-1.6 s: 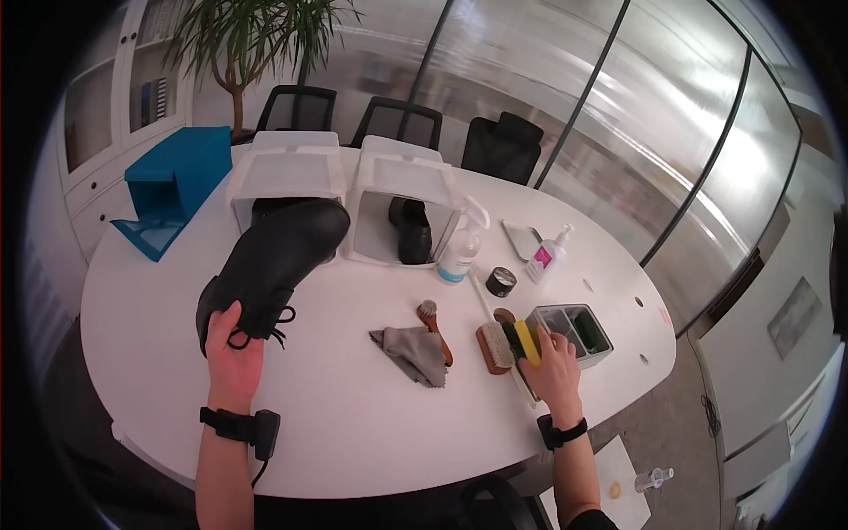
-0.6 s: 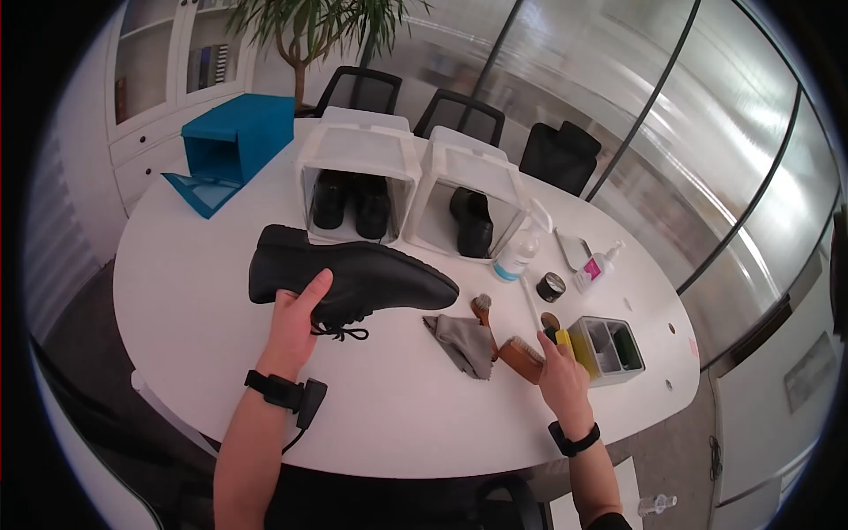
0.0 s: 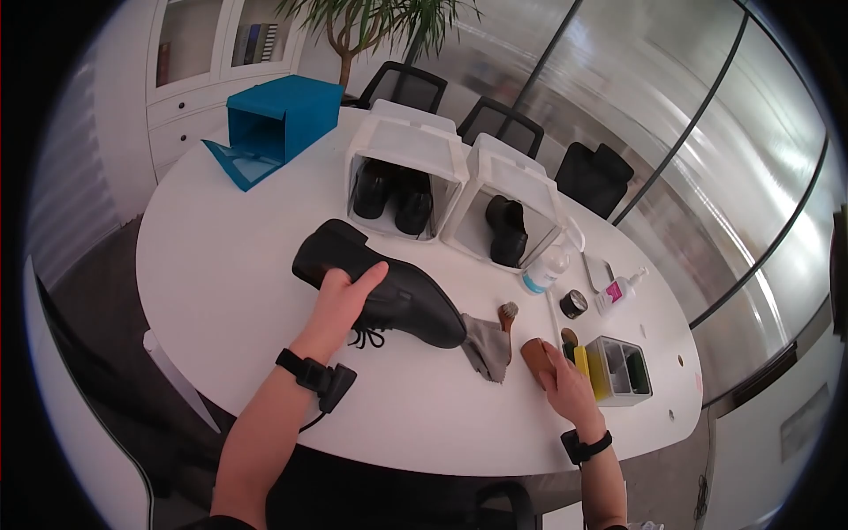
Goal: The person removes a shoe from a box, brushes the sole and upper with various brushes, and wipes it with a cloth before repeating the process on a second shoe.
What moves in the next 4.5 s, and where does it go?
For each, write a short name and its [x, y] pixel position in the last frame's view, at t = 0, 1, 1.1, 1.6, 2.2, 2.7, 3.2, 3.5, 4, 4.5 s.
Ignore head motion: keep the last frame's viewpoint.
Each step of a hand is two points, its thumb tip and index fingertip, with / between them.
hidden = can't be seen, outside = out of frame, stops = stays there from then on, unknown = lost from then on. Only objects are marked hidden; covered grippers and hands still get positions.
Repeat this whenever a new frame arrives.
black leather lace-up shoe: [382, 290] [388, 300] [384, 298] [408, 298] [391, 296] [395, 295] [423, 299] [420, 275] [402, 259] [422, 238]
wooden block shoe brush: [539, 362] [451, 303] [425, 287] [296, 267] [451, 292] [490, 308] [336, 270] [357, 267] [491, 236] [393, 278]
left hand: [382, 264]/[375, 288] [398, 307]/[399, 306] [400, 308]/[407, 298] [391, 306]/[394, 302] [403, 301]/[406, 297] [408, 308]/[415, 304] [404, 329]/[413, 313] [400, 316]/[409, 291] [368, 267]/[399, 254] [325, 250]/[383, 249]
right hand: [545, 377]/[550, 347] [452, 314]/[444, 275] [421, 301]/[411, 264] [294, 279]/[286, 262] [450, 305]/[443, 270] [481, 320]/[482, 284] [333, 287]/[320, 254] [352, 288]/[341, 253] [481, 243]/[502, 215] [384, 308]/[376, 273]

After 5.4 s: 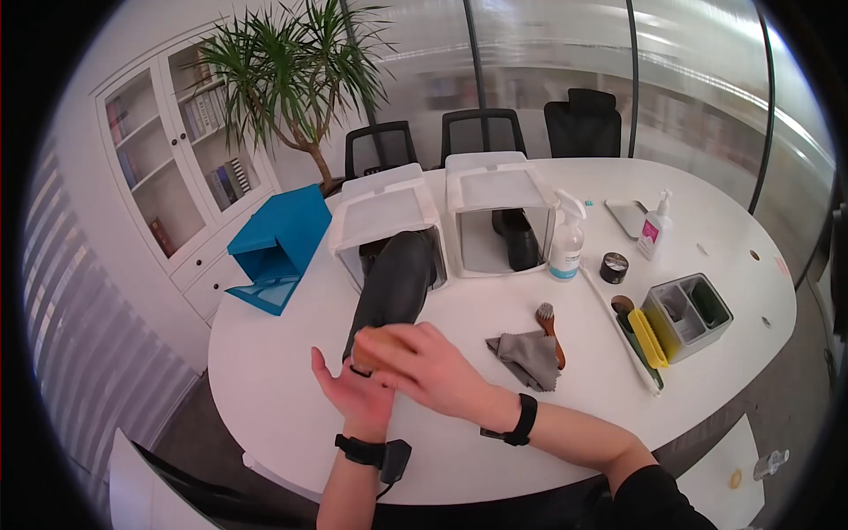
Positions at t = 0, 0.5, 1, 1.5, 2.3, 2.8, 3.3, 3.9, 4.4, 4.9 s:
black leather lace-up shoe: [392, 294] [406, 309] [414, 310] [419, 324] [425, 304] [424, 320] [385, 338] [381, 335] [406, 345] [400, 348]
wooden block shoe brush: [379, 350] [485, 244] [474, 283] [483, 298] [502, 251] [434, 306] [419, 417] [393, 347] [386, 282] [422, 389]
left hand: [313, 351]/[358, 327] [329, 348]/[379, 326] [369, 353]/[391, 326] [418, 364]/[426, 339] [436, 385]/[434, 359] [383, 325]/[427, 308] [336, 331]/[364, 330] [351, 328]/[374, 314] [372, 325]/[406, 321] [378, 328]/[419, 333]
right hand: [384, 370]/[372, 329] [474, 260]/[476, 223] [479, 273]/[497, 237] [489, 275]/[470, 274] [499, 248]/[521, 200] [421, 328]/[417, 283] [424, 426]/[391, 414] [398, 365]/[375, 344] [384, 297]/[373, 274] [427, 406]/[400, 380]

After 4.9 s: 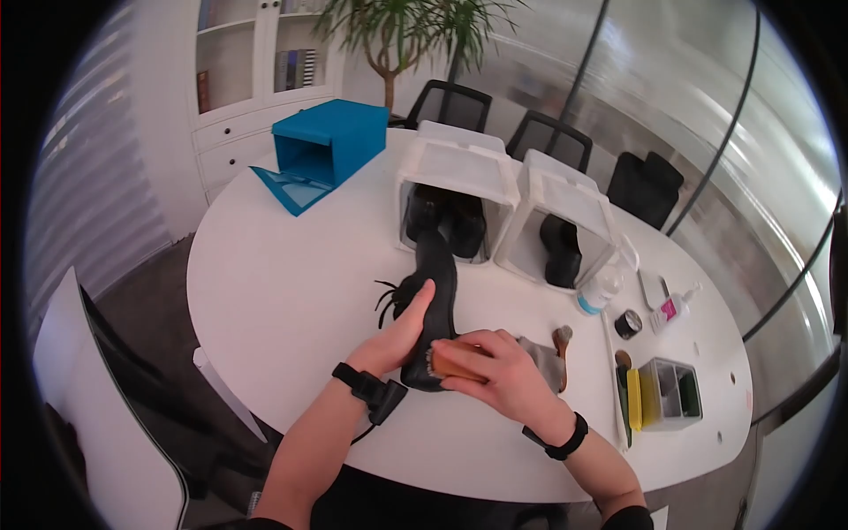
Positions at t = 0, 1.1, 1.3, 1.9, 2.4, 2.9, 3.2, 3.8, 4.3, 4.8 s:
black leather lace-up shoe: [432, 307] [426, 296] [441, 290] [425, 272] [453, 287] [496, 301] [488, 333] [444, 273] [442, 277] [450, 293]
wooden block shoe brush: [457, 362] [510, 354] [563, 345] [517, 307] [515, 304] [597, 262] [578, 287] [588, 311] [602, 385] [606, 389]
left hand: [423, 278]/[454, 300] [396, 269]/[432, 274] [391, 270]/[434, 265] [376, 261]/[416, 255] [442, 302]/[450, 301] [484, 368]/[488, 331] [472, 387]/[470, 375] [446, 319]/[449, 317] [453, 325]/[456, 326] [466, 342]/[463, 334]
right hand: [451, 381]/[440, 343] [514, 376]/[499, 363] [535, 376]/[554, 330] [493, 330]/[513, 284] [510, 327]/[501, 304] [581, 278]/[602, 242] [560, 309]/[566, 277] [579, 320]/[580, 302] [610, 375]/[609, 373] [590, 373]/[597, 362]

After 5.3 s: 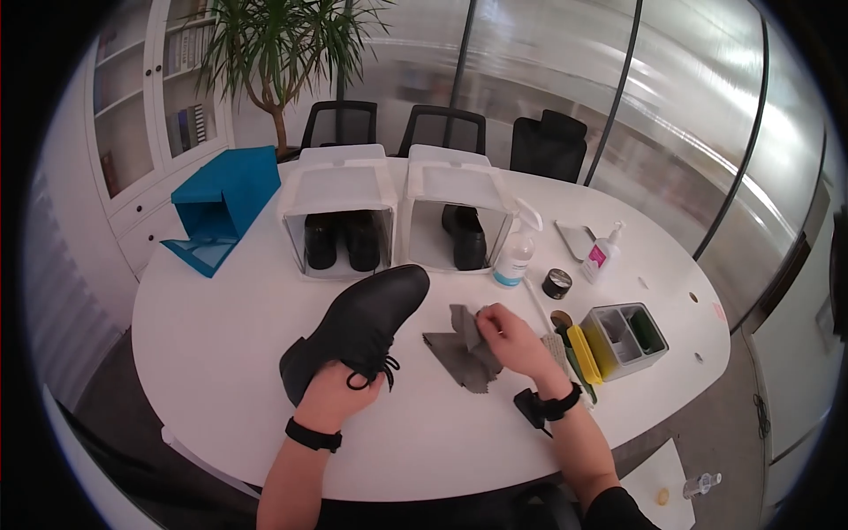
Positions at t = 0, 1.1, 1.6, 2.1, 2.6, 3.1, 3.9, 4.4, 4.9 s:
black leather lace-up shoe: [355, 331] [362, 347] [356, 339] [350, 310] [356, 317] [331, 327] [345, 315] [313, 316] [313, 302]
gray polishing cloth: [474, 339] [477, 322] [494, 290] [402, 262] [366, 303] [375, 276] [293, 328] [452, 229] [440, 251]
left hand: [383, 375]/[371, 367] [405, 398]/[389, 374] [347, 357]/[357, 339] [391, 341]/[387, 333] [385, 360]/[385, 347] [383, 344]/[376, 328] [376, 339]/[361, 317] [355, 325]/[344, 307] [345, 313]/[341, 307]
right hand: [481, 325]/[478, 325] [491, 312]/[475, 305] [503, 287]/[481, 275] [391, 302]/[370, 263] [366, 356]/[334, 331] [385, 298]/[378, 267] [323, 367]/[283, 346] [461, 239]/[462, 246] [455, 230]/[448, 242]

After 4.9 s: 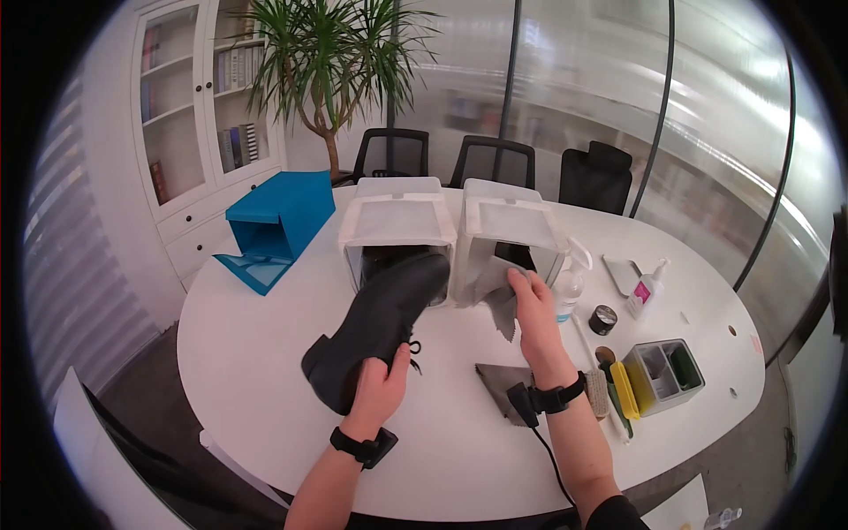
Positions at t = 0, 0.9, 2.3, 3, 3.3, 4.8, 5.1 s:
black leather lace-up shoe: [374, 331] [417, 344] [390, 322] [410, 369] [406, 346] [404, 357] [407, 358]
gray polishing cloth: [498, 290] [429, 326] [401, 336] [396, 339] [401, 379] [419, 362] [444, 445]
left hand: [405, 344]/[400, 337] [420, 374]/[425, 353] [346, 331]/[369, 313] [380, 326]/[409, 323] [380, 329]/[404, 331] [390, 340]/[404, 344] [393, 339]/[404, 347]
right hand: [512, 270]/[505, 281] [416, 351]/[418, 327] [404, 367]/[391, 330] [396, 349]/[386, 324] [407, 406]/[390, 374] [433, 383]/[418, 370] [463, 431]/[448, 431]

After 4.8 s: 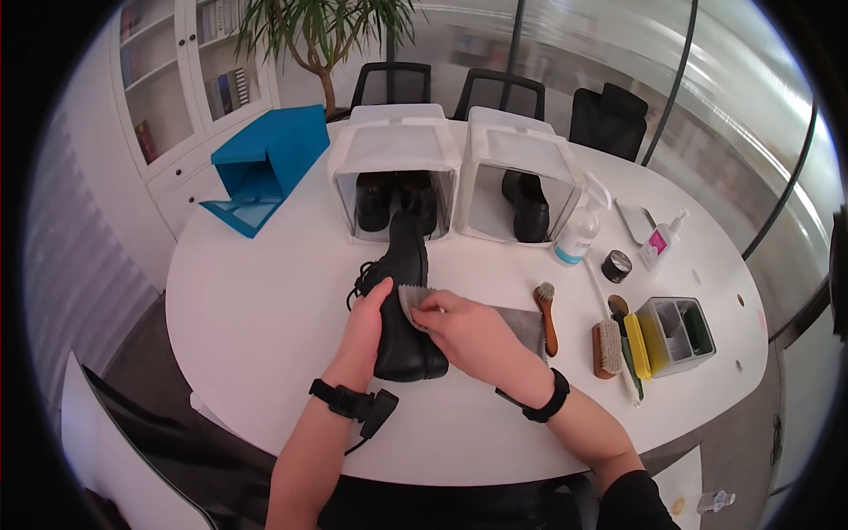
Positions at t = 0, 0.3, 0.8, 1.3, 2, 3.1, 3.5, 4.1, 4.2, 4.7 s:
black leather lace-up shoe: [401, 298] [405, 300] [398, 285] [371, 295] [397, 264] [365, 256] [384, 275] [369, 296] [386, 301] [377, 300]
gray polishing cloth: [417, 305] [446, 403] [418, 305] [397, 311] [427, 252] [416, 283] [433, 298] [426, 287] [437, 299] [443, 309]
left hand: [386, 279]/[402, 283] [388, 278]/[401, 287] [385, 283]/[391, 297] [341, 277]/[369, 273] [443, 331]/[422, 267] [301, 274]/[331, 241] [330, 279]/[367, 255] [338, 296]/[366, 262] [330, 286]/[377, 258] [396, 288]/[390, 245]
right hand: [434, 330]/[417, 314] [468, 387]/[450, 386] [431, 353]/[417, 315] [419, 357]/[387, 330] [458, 277]/[446, 260] [448, 304]/[436, 294] [450, 281]/[433, 276] [429, 306]/[417, 270] [441, 293]/[418, 270] [460, 305]/[419, 322]

